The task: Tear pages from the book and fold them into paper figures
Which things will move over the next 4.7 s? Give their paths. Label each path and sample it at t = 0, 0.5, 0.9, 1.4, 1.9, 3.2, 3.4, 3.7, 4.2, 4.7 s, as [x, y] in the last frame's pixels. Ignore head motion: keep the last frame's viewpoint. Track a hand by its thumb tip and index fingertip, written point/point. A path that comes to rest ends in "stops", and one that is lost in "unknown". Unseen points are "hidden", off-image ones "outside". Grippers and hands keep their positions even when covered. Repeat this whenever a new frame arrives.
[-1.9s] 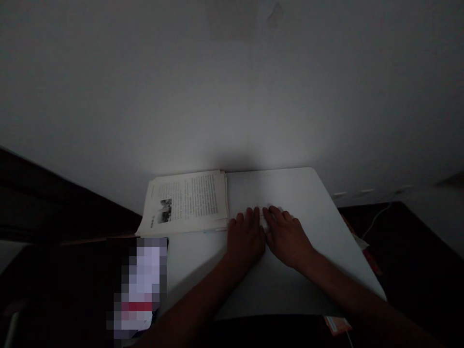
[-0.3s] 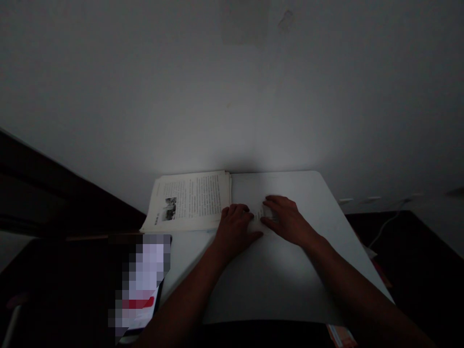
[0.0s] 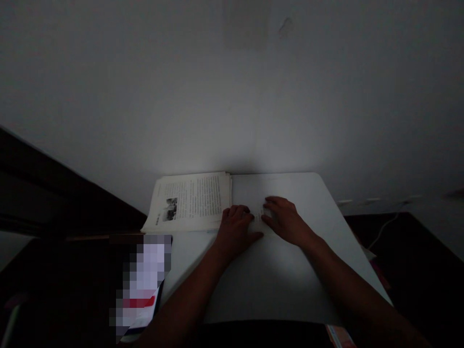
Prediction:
folded printed paper page: [258, 219] [260, 219] [262, 221] [261, 218] [260, 219] [256, 213] [255, 212] stops
left hand: [260, 236]/[255, 219] [261, 237]/[256, 220] [260, 234]/[256, 217] [249, 226]/[250, 220] [248, 227]/[251, 223] [248, 221]/[250, 214] [247, 219]/[247, 208] [247, 218]/[243, 207] [243, 217]/[241, 213] [241, 215]/[241, 216]
right hand: [264, 216]/[263, 206] [265, 215]/[263, 206] [271, 211]/[270, 205] [283, 220]/[278, 218] [287, 243]/[274, 235] [265, 231]/[256, 226] [265, 231]/[252, 222] [265, 232]/[250, 220] [255, 225]/[252, 223] [250, 221]/[252, 222]

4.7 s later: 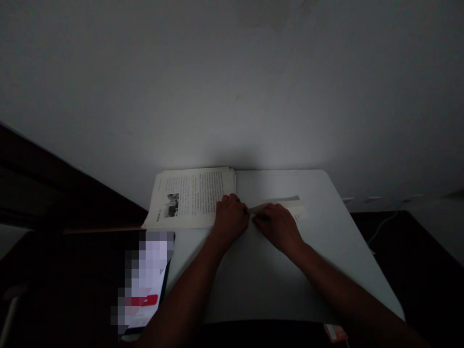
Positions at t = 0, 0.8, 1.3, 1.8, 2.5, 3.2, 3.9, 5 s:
folded printed paper page: [259, 208] [268, 214] [263, 209] [265, 207] [257, 205] [257, 206] [257, 207] [267, 192]
left hand: [246, 213]/[246, 214] [245, 211]/[246, 209] [241, 196]/[238, 191] [268, 214]/[266, 213] [262, 210]/[260, 209] [264, 212]/[262, 214] [266, 212]/[264, 213] [279, 218]/[275, 214]
right hand: [256, 219]/[257, 220] [285, 206]/[283, 199] [287, 205]/[287, 196] [282, 208]/[284, 200] [287, 214]/[282, 210] [287, 219]/[285, 206] [284, 218]/[286, 208] [286, 203]/[290, 201]

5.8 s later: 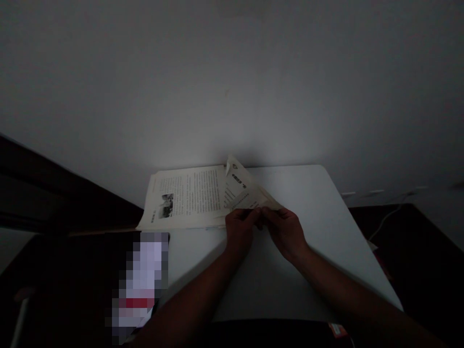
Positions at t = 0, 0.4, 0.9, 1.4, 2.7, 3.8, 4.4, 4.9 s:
folded printed paper page: [247, 191] [244, 192] [244, 192] [263, 200] [270, 221] [276, 229] [274, 235] [260, 230]
left hand: [260, 208]/[262, 223] [259, 208]/[260, 221] [255, 207]/[254, 221] [254, 223]/[254, 226] [247, 221]/[251, 221] [250, 225]/[251, 226] [248, 233]/[255, 233] [245, 234]/[252, 231]
right hand: [264, 212]/[265, 212] [268, 208]/[264, 213] [268, 217]/[264, 207] [298, 194]/[288, 190] [295, 220]/[292, 218] [299, 226]/[296, 227] [298, 232]/[288, 227] [266, 241]/[263, 232]

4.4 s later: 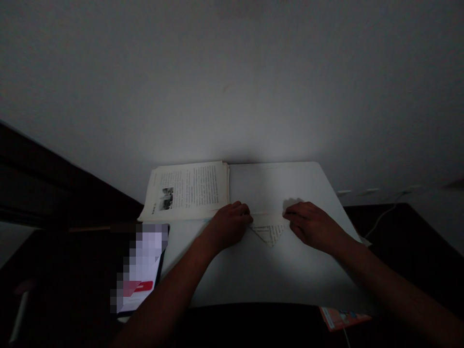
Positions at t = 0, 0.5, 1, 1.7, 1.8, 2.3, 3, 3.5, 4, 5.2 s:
folded printed paper page: [269, 226] [256, 221] [255, 221] [255, 220] [255, 220] [255, 216] [256, 212] [255, 211] [255, 212] [261, 218]
left hand: [244, 224]/[251, 224] [242, 225]/[248, 222] [233, 224]/[242, 218] [244, 223]/[246, 223] [245, 223]/[246, 224] [247, 219]/[245, 221] [245, 216]/[245, 212] [244, 215]/[244, 212] [243, 215]/[243, 212] [252, 220]/[251, 221]
right hand: [292, 223]/[283, 219] [261, 231]/[258, 224] [261, 233]/[260, 219] [262, 231]/[259, 221] [262, 229]/[259, 223] [259, 225]/[257, 225] [261, 226]/[251, 217] [250, 219]/[254, 220] [251, 221]/[253, 220] [257, 221]/[256, 218]

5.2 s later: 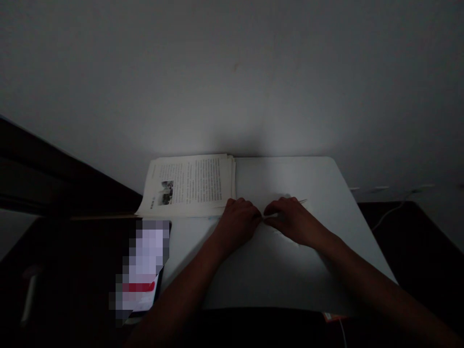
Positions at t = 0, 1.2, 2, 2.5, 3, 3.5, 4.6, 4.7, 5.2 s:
folded printed paper page: [271, 217] [284, 241] [279, 239] [274, 240] [282, 216] [266, 199] [238, 187] [238, 188] [235, 192]
left hand: [261, 220]/[260, 220] [265, 211]/[260, 222] [266, 209]/[256, 223] [264, 206]/[254, 222] [270, 216]/[269, 212] [268, 214]/[262, 227] [254, 199]/[252, 212] [254, 200]/[253, 213] [254, 202]/[256, 215]
right hand: [266, 221]/[265, 217] [269, 220]/[269, 220] [269, 214]/[269, 212] [267, 215]/[267, 213] [287, 191]/[287, 188] [283, 193]/[279, 188] [267, 214]/[266, 207] [265, 213]/[266, 207] [268, 208]/[270, 205]

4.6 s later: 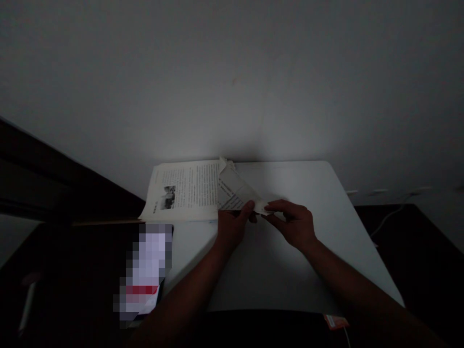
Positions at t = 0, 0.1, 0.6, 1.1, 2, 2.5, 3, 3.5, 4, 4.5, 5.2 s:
folded printed paper page: [239, 191] [238, 192] [235, 196] [236, 191] [240, 186] [260, 199] [267, 199] [267, 204] [269, 202] [272, 202] [270, 222]
left hand: [253, 203]/[252, 215] [254, 204]/[253, 217] [254, 206]/[256, 218] [261, 210]/[258, 214] [258, 209]/[254, 225] [267, 227]/[263, 231] [252, 214]/[252, 214] [249, 217]/[251, 213] [258, 221]/[257, 208] [270, 230]/[264, 210] [272, 260]/[271, 238]
right hand: [266, 217]/[265, 210] [265, 216]/[265, 210] [267, 211]/[269, 208] [267, 211]/[267, 203] [265, 213]/[266, 214] [276, 203]/[276, 194] [290, 198]/[292, 197] [295, 205]/[291, 204] [294, 218]/[288, 213] [281, 229]/[278, 212] [283, 254]/[274, 237]

